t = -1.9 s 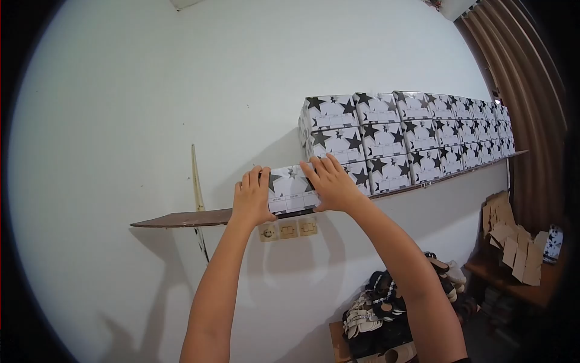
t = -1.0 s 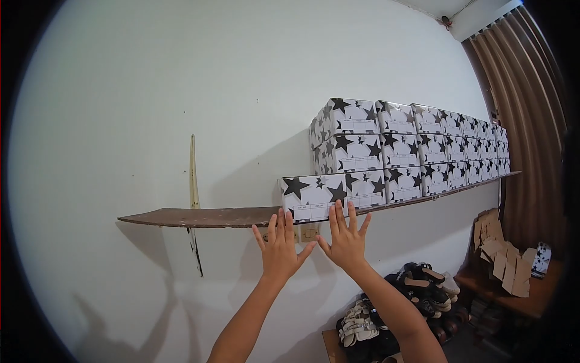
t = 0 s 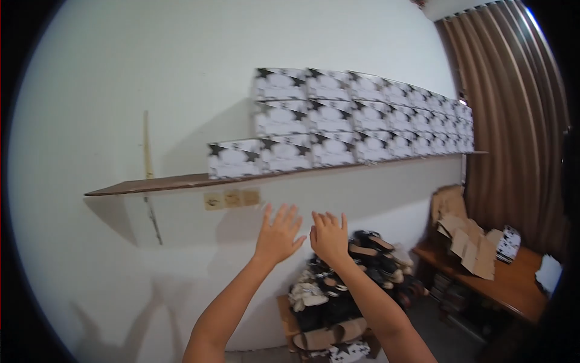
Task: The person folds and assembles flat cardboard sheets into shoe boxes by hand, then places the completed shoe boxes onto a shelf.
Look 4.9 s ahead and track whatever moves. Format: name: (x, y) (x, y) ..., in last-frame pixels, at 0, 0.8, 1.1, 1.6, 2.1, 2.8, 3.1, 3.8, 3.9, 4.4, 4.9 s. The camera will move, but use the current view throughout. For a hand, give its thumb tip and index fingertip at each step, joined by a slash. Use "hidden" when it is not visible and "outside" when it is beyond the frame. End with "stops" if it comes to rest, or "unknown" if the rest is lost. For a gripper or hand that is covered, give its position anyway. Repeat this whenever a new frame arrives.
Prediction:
stack of flat star-patterned box blanks: (506, 245) (506, 245) (506, 245) (506, 245) (506, 245) (506, 245) (506, 245) (506, 245) (503, 242) (503, 242) (517, 257)
star-patterned foldable shoe box blank: (507, 242) (507, 242) (507, 242) (507, 242) (507, 242) (507, 242) (507, 242) (507, 242) (506, 240) (506, 240) (520, 255)
left hand: (304, 237)/(299, 217) (473, 304)/(478, 293) (483, 290)/(487, 280) (486, 279)/(485, 272) (483, 274)/(483, 266) (487, 258)/(484, 252) (491, 261)/(488, 255) (499, 259)/(501, 250) (499, 259)/(502, 250) (496, 258)/(501, 249) (492, 263)/(497, 254)
right hand: (312, 227)/(316, 212) (481, 302)/(492, 292) (491, 291)/(500, 282) (494, 275)/(494, 274) (494, 269)/(495, 268) (499, 255)/(497, 258) (495, 264)/(495, 266) (511, 256)/(517, 260) (511, 253)/(514, 260) (509, 256)/(509, 258) (531, 267)/(531, 268)

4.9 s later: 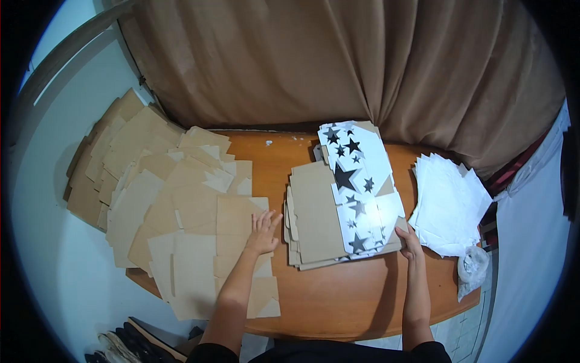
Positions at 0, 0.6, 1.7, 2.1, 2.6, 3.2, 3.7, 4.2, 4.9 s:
flat brown cardboard blank: (245, 254) (205, 212) stops
stack of flat star-patterned box blanks: (343, 201) (361, 249) (271, 267) stops
star-patterned foldable shoe box blank: (351, 195) (372, 246) (281, 264) (282, 267) (285, 277) (373, 271) (419, 260) (416, 266) (395, 265)
left hand: (274, 238)/(279, 215) (324, 256)/(313, 256) (224, 279)/(214, 269) (294, 300)/(287, 281) (318, 283)/(298, 249) (381, 286)/(399, 258) (396, 294)/(391, 273) (404, 296)/(412, 277) (389, 257)/(378, 233)
right hand: (395, 228)/(396, 219) (399, 277)/(395, 269) (315, 299)/(320, 285) (323, 292)/(336, 285) (308, 317)/(314, 311) (398, 289)/(398, 271) (448, 265)/(446, 241) (423, 268)/(435, 238) (409, 286)/(418, 257)

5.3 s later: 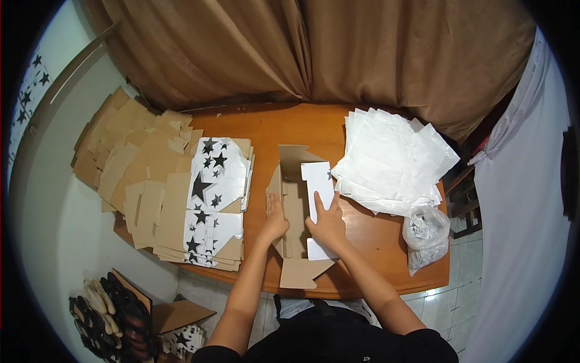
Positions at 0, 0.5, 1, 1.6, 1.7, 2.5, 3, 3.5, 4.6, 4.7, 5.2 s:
star-patterned foldable shoe box blank: (303, 216) (298, 226) (297, 231) (297, 232) (297, 233) (298, 229) (298, 228) (304, 229) stops
left hand: (283, 218)/(274, 192) (277, 237)/(268, 211) (278, 234)/(270, 212) (283, 269)/(291, 258) (281, 280)/(289, 269) (308, 274)/(307, 250) (310, 276)/(306, 249) (303, 181)/(300, 156) (298, 206)/(300, 200) (298, 207)/(299, 200) (262, 212)/(254, 198)
right hand: (308, 222)/(317, 193) (304, 230)/(312, 199) (306, 239)/(311, 207) (304, 228)/(315, 202) (303, 223)/(315, 199) (304, 225)/(315, 198) (305, 226)/(317, 200) (307, 227)/(321, 201) (305, 225)/(320, 200) (306, 223)/(319, 200) (319, 214)/(324, 196)

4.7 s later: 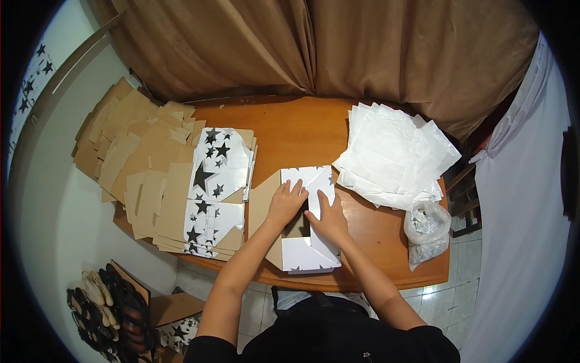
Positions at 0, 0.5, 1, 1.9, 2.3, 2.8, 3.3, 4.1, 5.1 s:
star-patterned foldable shoe box blank: (307, 219) (306, 219) (308, 218) (296, 194) (295, 175) (298, 192) (299, 191) (297, 221) (299, 222)
left hand: (301, 198)/(302, 191) (265, 201)/(256, 187) (307, 225)/(301, 207) (270, 180)/(268, 176) (264, 196)/(259, 181) (297, 247)/(273, 225) (315, 253)/(306, 223) (292, 267)/(295, 260) (251, 219)/(247, 200)
right hand: (308, 213)/(322, 191) (322, 205)/(327, 187) (328, 203)/(336, 186) (316, 189)/(324, 166) (325, 193)/(327, 184) (336, 206)/(333, 201) (298, 204)/(303, 184) (336, 175)/(341, 149) (293, 245)/(284, 232)

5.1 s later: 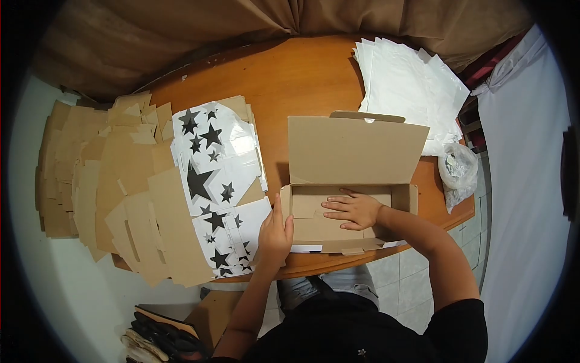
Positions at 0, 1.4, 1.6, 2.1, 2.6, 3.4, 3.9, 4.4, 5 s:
star-patterned foldable shoe box blank: (349, 201) (358, 209) (359, 212) (353, 205) (352, 204) (367, 209) (360, 205) (350, 200) (345, 190)
left hand: (290, 218)/(276, 196) (287, 257)/(291, 248) (274, 242)/(279, 238) (294, 239)/(285, 239) (292, 240)/(284, 239) (416, 243)/(414, 234) (408, 237)/(404, 236) (404, 219)/(398, 219) (415, 148)/(415, 137)
right hand: (342, 226)/(325, 214) (397, 247)/(393, 234) (376, 232)/(372, 212) (296, 196)/(290, 190) (294, 195)/(291, 191) (417, 200)/(416, 189) (409, 194)/(405, 190) (401, 181)/(395, 178) (402, 121)/(401, 117)

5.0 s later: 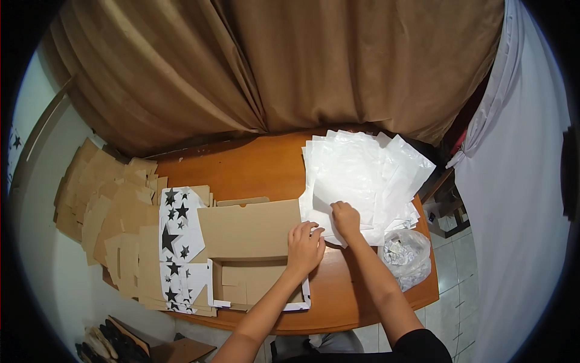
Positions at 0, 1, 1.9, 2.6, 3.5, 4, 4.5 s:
star-patterned foldable shoe box blank: (257, 270) (257, 270) (257, 270) (257, 270) (257, 270) (257, 272) (303, 271)
white tissue paper sheet: (349, 186) (361, 217) (255, 266) (258, 273) (272, 281) (277, 278) (313, 276)
left hand: (322, 239)/(321, 230) (293, 212)/(297, 209) (217, 302)/(223, 288) (252, 291)/(247, 265) (241, 294)/(248, 265) (234, 290)/(239, 269) (269, 289)/(269, 275)
right hand: (334, 213)/(333, 209) (438, 248)/(434, 243) (313, 298)/(296, 295) (237, 282)/(238, 257) (288, 299)/(275, 267) (328, 275)/(311, 258) (347, 278)/(352, 260)

